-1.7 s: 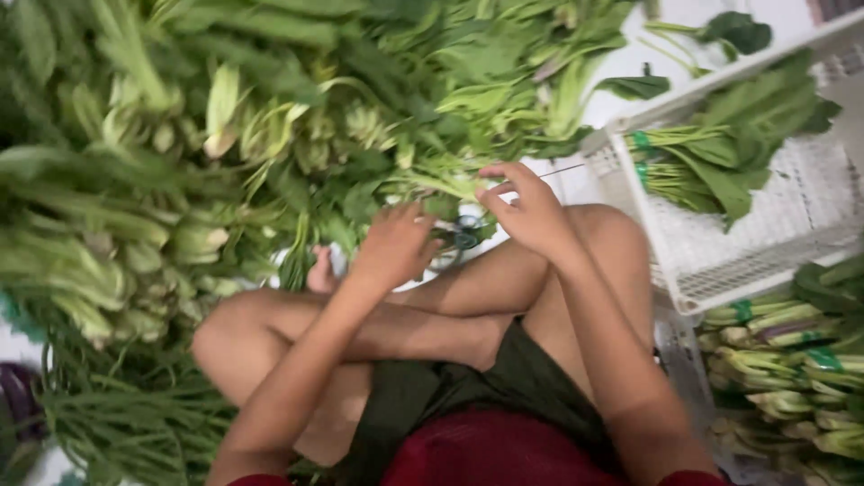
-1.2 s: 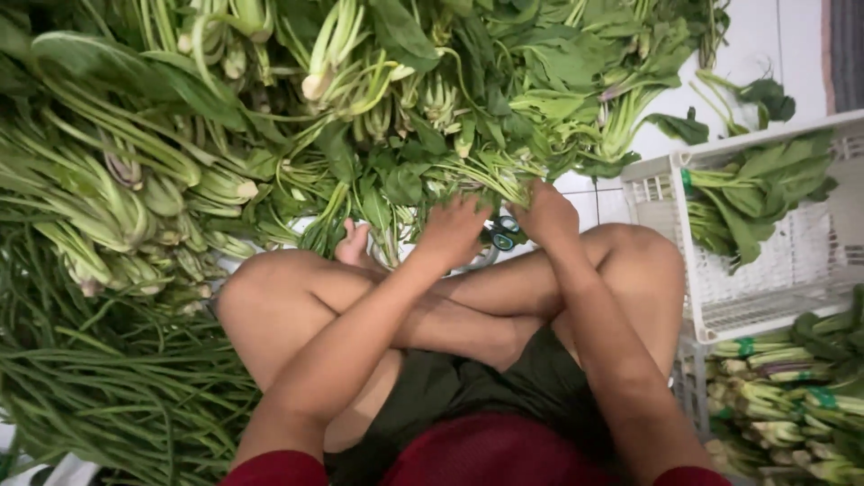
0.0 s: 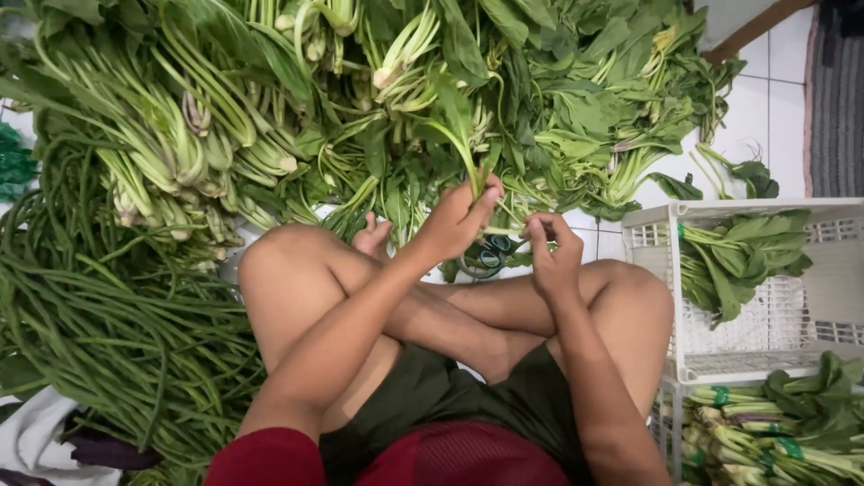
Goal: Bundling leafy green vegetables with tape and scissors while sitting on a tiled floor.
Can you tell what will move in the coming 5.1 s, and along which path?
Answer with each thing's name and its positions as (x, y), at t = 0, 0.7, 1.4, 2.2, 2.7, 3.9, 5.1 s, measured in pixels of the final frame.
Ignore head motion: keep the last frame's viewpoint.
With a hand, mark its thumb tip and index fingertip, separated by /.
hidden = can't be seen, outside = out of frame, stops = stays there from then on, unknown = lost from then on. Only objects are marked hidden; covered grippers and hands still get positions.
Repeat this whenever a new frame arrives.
bunch of leafy greens: (466, 155) (487, 172) (497, 191) (471, 146) (478, 148) (480, 150) (486, 151)
leafy stalks with a broad round leaf: hidden hidden hidden hidden (540, 188) (543, 176) (553, 176)
left hand: (493, 191)/(502, 199) (502, 199)/(509, 213) (505, 218)/(484, 232) (473, 159)/(460, 210) (484, 169)/(485, 216) (474, 167)/(480, 185) (484, 170)/(482, 189)
right hand: (534, 221)/(526, 221) (507, 230)/(507, 233) (599, 208)/(580, 189) (510, 234)/(520, 229) (511, 230)/(531, 207) (550, 209)/(545, 207) (533, 217)/(540, 221)

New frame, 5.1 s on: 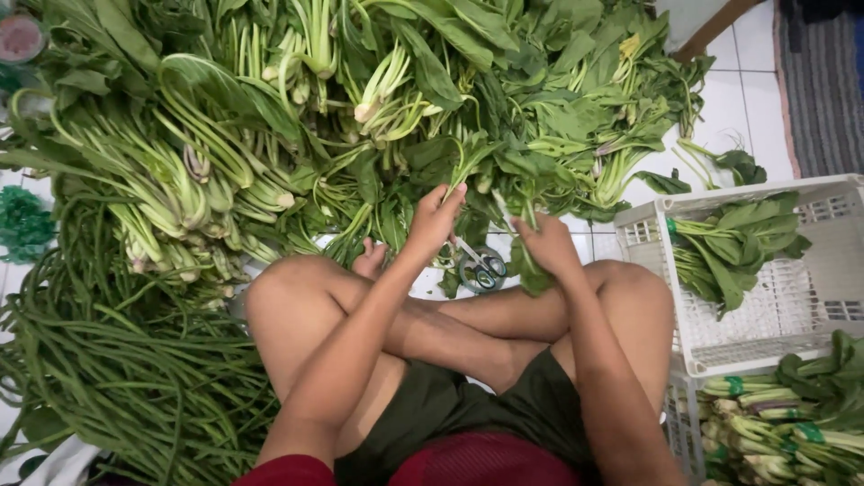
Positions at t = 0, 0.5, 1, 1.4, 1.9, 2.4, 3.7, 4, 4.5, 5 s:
bunch of leafy greens: (463, 167) (460, 162) (460, 163) (455, 167) (437, 157) (444, 173) (478, 200) (482, 201) (481, 197) (479, 191)
leafy stalks with a broad round leaf: (527, 182) (572, 159) (581, 176) (610, 152) (509, 205) (531, 208) (535, 205) (539, 207) (548, 207) (548, 205)
small sprig with curled pale stems: hidden (585, 272) (599, 293) (631, 271) (458, 311) stops
left hand: (460, 185)/(462, 203) (456, 182)/(458, 203) (458, 186)/(463, 204) (453, 186)/(461, 205) (434, 175)/(430, 192) (443, 188)/(435, 203) (492, 225)/(489, 219) (495, 247)/(493, 222) (492, 229)/(488, 222) (485, 239)/(487, 219)
right hand: (513, 223)/(521, 227) (587, 220)/(583, 234) (619, 248)/(606, 264) (669, 203)/(650, 216) (463, 275)/(465, 274) (496, 225)/(520, 258) (494, 238)/(492, 226) (508, 233)/(509, 221) (521, 225)/(518, 216) (515, 228)/(515, 218)

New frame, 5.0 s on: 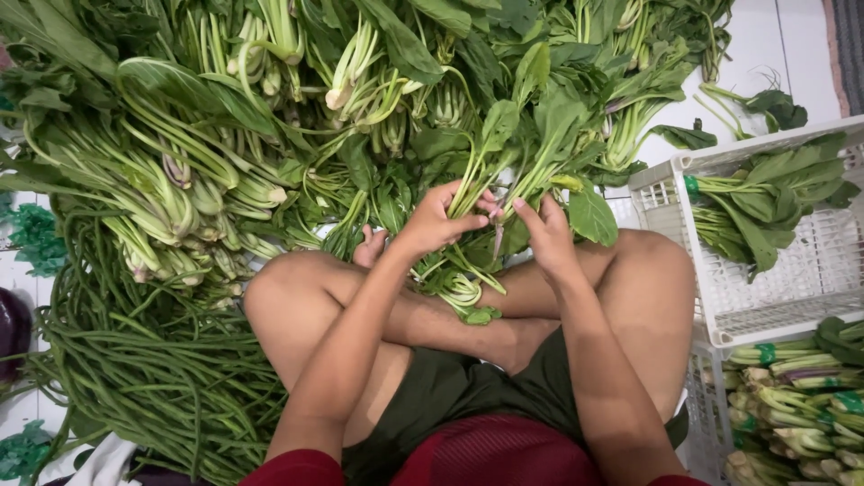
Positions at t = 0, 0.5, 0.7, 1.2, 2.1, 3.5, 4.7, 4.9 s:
bunch of leafy greens: (477, 169) (461, 153) (460, 153) (491, 164) (474, 159) (459, 158) (468, 160) (464, 154)
leafy stalks with a broad round leaf: (556, 175) (556, 177) (558, 178) (564, 178) (558, 178) (562, 189) (575, 200) (575, 200)
left hand: (486, 220)/(488, 198) (486, 199)/(477, 186) (482, 196)/(473, 187) (484, 199)/(485, 203) (467, 185)/(473, 176) (480, 171)/(478, 167) (479, 197)/(476, 198) (474, 195)/(468, 201)
right hand: (520, 204)/(521, 192) (537, 207)/(539, 193) (533, 203)/(523, 192) (527, 211)/(533, 201) (512, 219)/(515, 195) (527, 202)/(515, 193) (528, 195)/(504, 188) (546, 188)/(516, 195)

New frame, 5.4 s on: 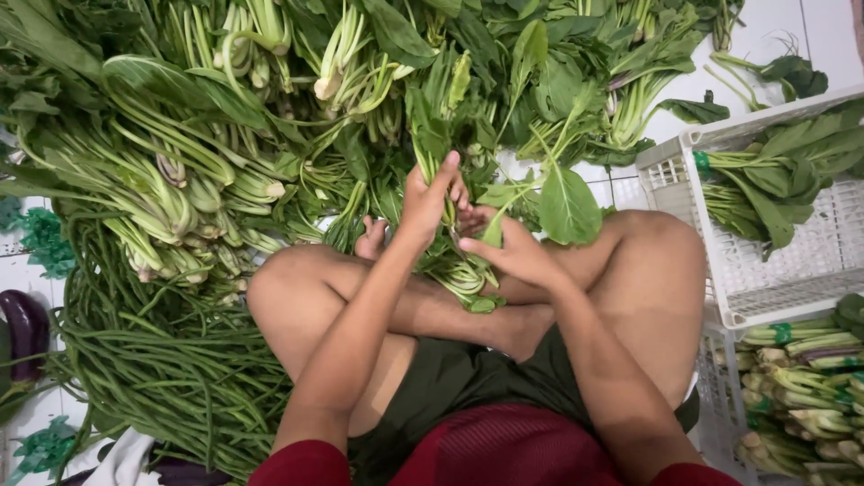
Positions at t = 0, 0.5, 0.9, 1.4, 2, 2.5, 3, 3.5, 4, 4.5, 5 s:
bunch of leafy greens: (435, 142) (426, 135) (458, 145) (498, 174) (490, 175) (492, 159) (492, 165) (492, 162) (468, 153) (433, 137) (438, 142)
leafy stalks with a broad round leaf: (560, 182) (593, 195) stops
left hand: (450, 152)/(449, 180) (448, 157)/(446, 175) (480, 195)/(461, 189) (489, 225)/(487, 228) (487, 236)/(486, 229) (475, 235)/(479, 215) (468, 230)/(477, 225) (460, 222)/(473, 211) (449, 209)/(452, 205) (433, 189)/(436, 187) (443, 194)/(448, 178)
right hand: (455, 244)/(459, 220) (473, 257)/(474, 268) (496, 233)/(496, 207) (519, 206)/(537, 183) (541, 201)/(532, 178) (490, 198)/(471, 204) (514, 192)/(546, 177) (551, 172)/(554, 173) (549, 191)/(541, 187) (590, 167)/(578, 179) (519, 197)/(502, 223)

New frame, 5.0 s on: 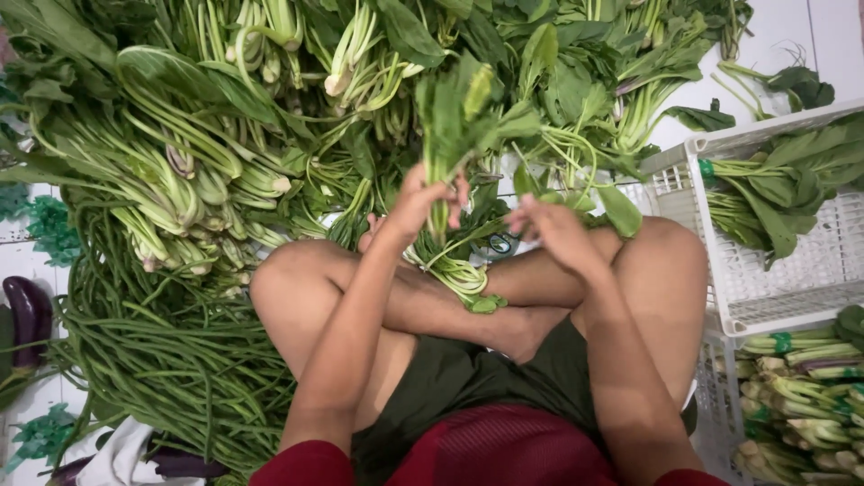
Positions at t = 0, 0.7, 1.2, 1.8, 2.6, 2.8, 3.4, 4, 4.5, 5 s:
bunch of leafy greens: (448, 138) (525, 178) (512, 166) (460, 145) (462, 130) (475, 139) (469, 134) (475, 134) (486, 137) (475, 137)
roll of green tape: (499, 246) hidden hidden hidden (546, 211) (528, 200) (505, 178) (509, 182) (508, 189) (511, 182)
left hand: (451, 191)/(457, 174) (518, 258)/(503, 262) (502, 244)/(496, 245) (475, 171)/(465, 197) (490, 181)/(485, 177) (504, 201)/(499, 192) (499, 198)/(492, 181) (498, 202)/(494, 182) (500, 207)/(493, 192) (499, 200)/(491, 190)
right hand: (527, 196)/(509, 222) (495, 197)/(505, 188) (486, 193)/(497, 174) (494, 253)/(500, 252) (581, 175)/(572, 189) (564, 171)/(554, 192) (535, 181)/(522, 157) (512, 180)/(529, 167) (514, 184)/(527, 183) (511, 178)/(528, 161)

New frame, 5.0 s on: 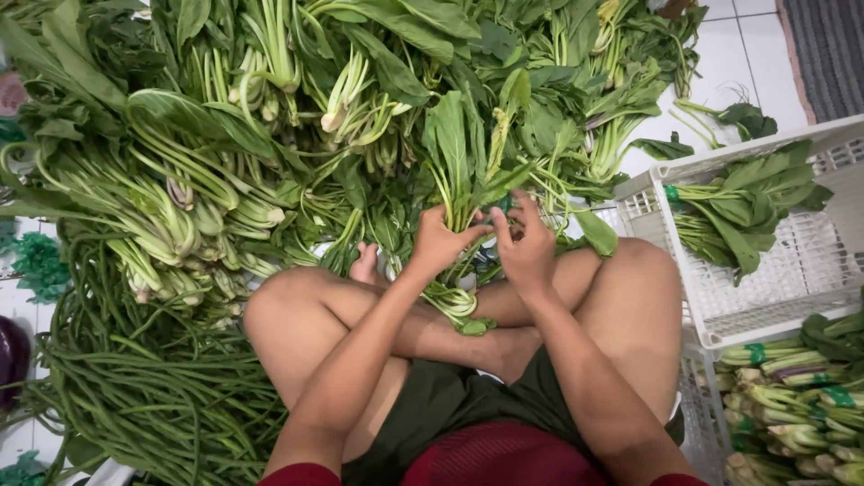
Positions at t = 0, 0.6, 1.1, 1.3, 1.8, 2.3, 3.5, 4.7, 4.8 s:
bunch of leafy greens: (462, 171) (468, 173) (465, 173) (465, 173) (447, 159) (444, 166) (453, 177) (446, 182) (447, 182)
roll of green tape: (497, 212) (497, 216) (495, 211) (494, 211) (501, 264) (459, 305) (457, 299) (462, 273) (463, 269)
left hand: (486, 229)/(478, 220) (484, 231)/(480, 222) (483, 230)/(476, 221) (492, 229)/(477, 219) (461, 192)/(464, 187) (462, 191)/(462, 198) (477, 204)/(475, 199) (489, 220)/(482, 208) (489, 222)/(481, 213)
right hand: (497, 209)/(512, 193) (514, 205)/(515, 203) (501, 217)/(508, 215) (507, 209)/(512, 212) (506, 240)/(509, 238) (454, 281)/(456, 276) (458, 282)/(461, 277) (478, 260)/(481, 254) (481, 256)/(482, 249)

